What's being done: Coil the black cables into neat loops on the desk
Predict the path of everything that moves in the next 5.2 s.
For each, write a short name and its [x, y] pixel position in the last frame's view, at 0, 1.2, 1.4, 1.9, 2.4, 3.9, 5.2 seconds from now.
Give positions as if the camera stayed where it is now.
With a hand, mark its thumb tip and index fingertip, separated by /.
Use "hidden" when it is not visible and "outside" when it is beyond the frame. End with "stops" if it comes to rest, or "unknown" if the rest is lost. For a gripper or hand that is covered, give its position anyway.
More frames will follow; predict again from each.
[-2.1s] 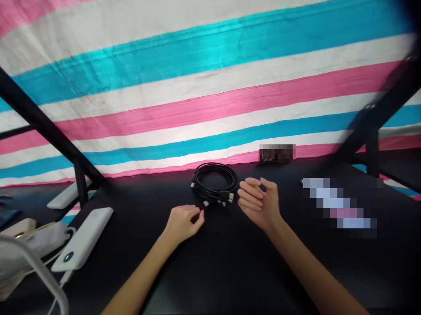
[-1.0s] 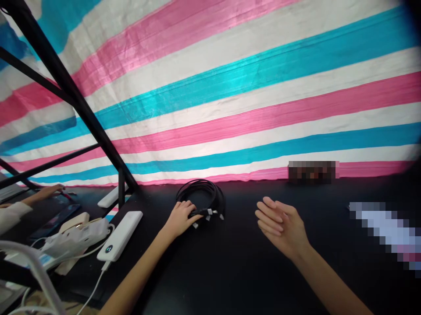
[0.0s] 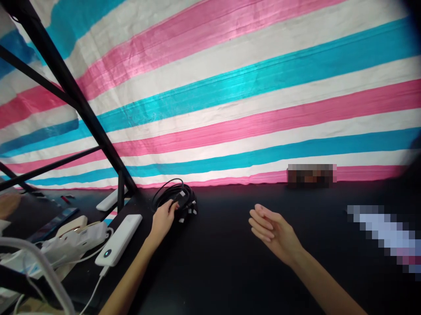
black HDMI cable: [170, 194] [232, 244] [229, 247] [220, 223] [226, 219] [225, 224] [253, 237]
left hand: [176, 202]/[178, 208] [225, 245]/[224, 243] [200, 205]/[201, 201] [198, 206]/[200, 215] [172, 196]/[178, 202] [196, 207]/[202, 206] [177, 199]/[182, 198]
right hand: [258, 209]/[268, 221] [245, 205]/[234, 209] [234, 217]/[229, 213] [248, 203]/[237, 206] [311, 182]/[297, 179] [260, 198]/[250, 195] [347, 183]/[341, 190]

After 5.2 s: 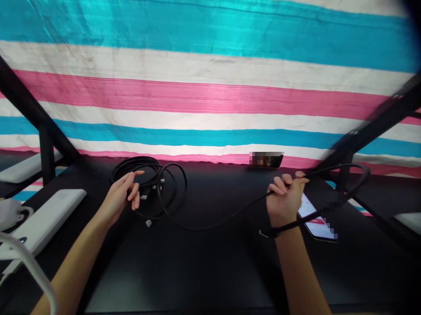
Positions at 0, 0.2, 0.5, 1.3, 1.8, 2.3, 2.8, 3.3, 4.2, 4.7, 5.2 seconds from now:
black HDMI cable: [220, 214] [220, 219] [213, 233] [185, 233] [177, 215] [176, 214] [179, 217] [197, 211] [207, 211] [196, 202] [200, 232]
left hand: [138, 174]/[146, 172] [144, 178]/[153, 180] [151, 184]/[161, 205] [164, 198]/[168, 199] [127, 173]/[116, 169] [129, 176]/[121, 171] [155, 185]/[152, 174] [167, 180]/[173, 176] [190, 185]/[190, 194] [177, 181]/[182, 189] [194, 197]/[195, 197]
right hand: [307, 170]/[299, 175] [304, 169]/[294, 174] [281, 167]/[275, 170] [234, 177]/[228, 182] [229, 181]/[222, 185] [231, 182]/[220, 187] [215, 190]/[209, 203] [227, 181]/[215, 179] [231, 179]/[222, 191] [218, 184]/[212, 181] [202, 202]/[204, 199]

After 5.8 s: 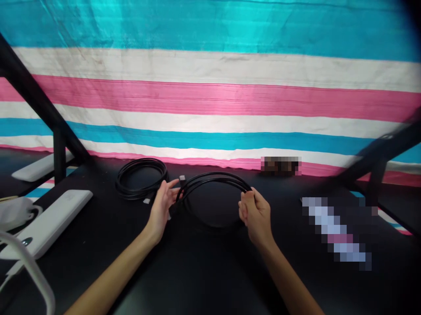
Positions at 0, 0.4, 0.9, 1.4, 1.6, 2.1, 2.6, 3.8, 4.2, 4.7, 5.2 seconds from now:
black HDMI cable: [214, 200] [217, 200] [217, 210] [206, 235] [206, 237] [203, 240] [201, 212] [201, 196] [198, 189] [200, 189] [205, 184]
left hand: [167, 180]/[181, 182] [187, 190]/[196, 194] [186, 192]/[192, 212] [190, 195]/[193, 228] [200, 205]/[197, 216] [199, 204]/[194, 212] [178, 192]/[177, 205] [188, 197]/[192, 216] [205, 211]/[205, 214] [204, 209]/[202, 209] [193, 200]/[195, 202]

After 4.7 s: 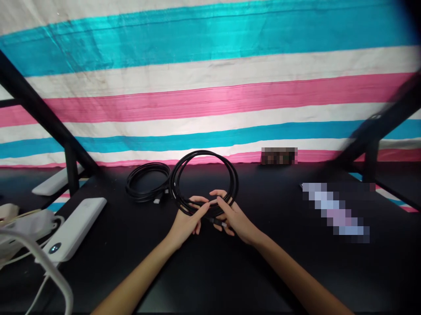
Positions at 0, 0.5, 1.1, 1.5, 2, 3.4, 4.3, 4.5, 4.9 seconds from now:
black HDMI cable: [204, 185] [208, 180] [209, 186] [217, 185] [217, 210] [214, 232] [210, 217] [213, 198] [213, 190]
left hand: [210, 203]/[208, 203] [199, 195]/[201, 197] [203, 197]/[205, 204] [208, 202]/[209, 192] [186, 187]/[201, 188] [201, 204]/[201, 196] [196, 193]/[198, 197] [201, 196]/[204, 196] [225, 223]/[225, 210]
right hand: [216, 197]/[210, 194] [219, 193]/[214, 196] [215, 206]/[214, 187] [237, 182]/[236, 183] [240, 184]/[233, 184] [219, 198]/[215, 194] [221, 191]/[217, 197] [237, 180]/[229, 183] [242, 177]/[232, 179]

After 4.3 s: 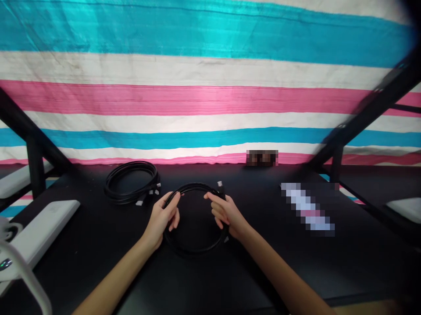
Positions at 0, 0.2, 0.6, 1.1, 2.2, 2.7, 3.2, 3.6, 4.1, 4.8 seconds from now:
black HDMI cable: [195, 219] [199, 199] [200, 191] [194, 190] [197, 215] [199, 218] [196, 214] [191, 205] [201, 195] [194, 193]
left hand: [182, 194]/[184, 198] [186, 197]/[190, 197] [210, 224]/[211, 211] [208, 224]/[210, 217] [180, 194]/[181, 194] [174, 189]/[183, 203] [169, 188]/[174, 201] [165, 184]/[169, 200] [187, 200]/[187, 208] [178, 192]/[178, 199]
right hand: [208, 191]/[204, 198] [224, 180]/[215, 184] [228, 178]/[218, 180] [223, 184]/[210, 185] [211, 191]/[209, 201] [217, 184]/[201, 191] [208, 196]/[201, 199] [208, 194]/[202, 203] [221, 184]/[220, 195] [211, 196]/[206, 203]

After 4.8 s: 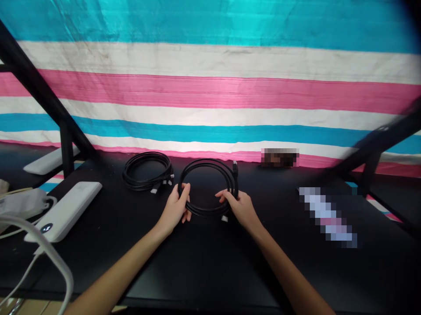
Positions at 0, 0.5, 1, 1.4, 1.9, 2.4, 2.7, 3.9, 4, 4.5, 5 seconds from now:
black HDMI cable: [208, 186] [214, 184] [222, 181] [223, 176] [223, 174] [220, 172] stops
black HDMI cable: hidden hidden hidden hidden hidden [150, 168] [148, 169] [143, 160] [151, 172] [148, 168] [121, 158]
left hand: [192, 185]/[191, 191] [194, 185]/[196, 197] [194, 188]/[197, 187] [194, 189]/[196, 189] [194, 190]/[195, 190] [177, 181]/[177, 175] [165, 180]/[161, 171] [144, 169]/[144, 169] [170, 183]/[164, 180] [158, 178]/[159, 177] [115, 161]/[118, 159]
right hand: [224, 191]/[218, 198] [230, 183]/[228, 178] [234, 182]/[233, 178] [231, 183]/[233, 183] [233, 186]/[233, 182] [244, 180]/[245, 171] [241, 181]/[238, 177] [233, 185]/[230, 184] stops

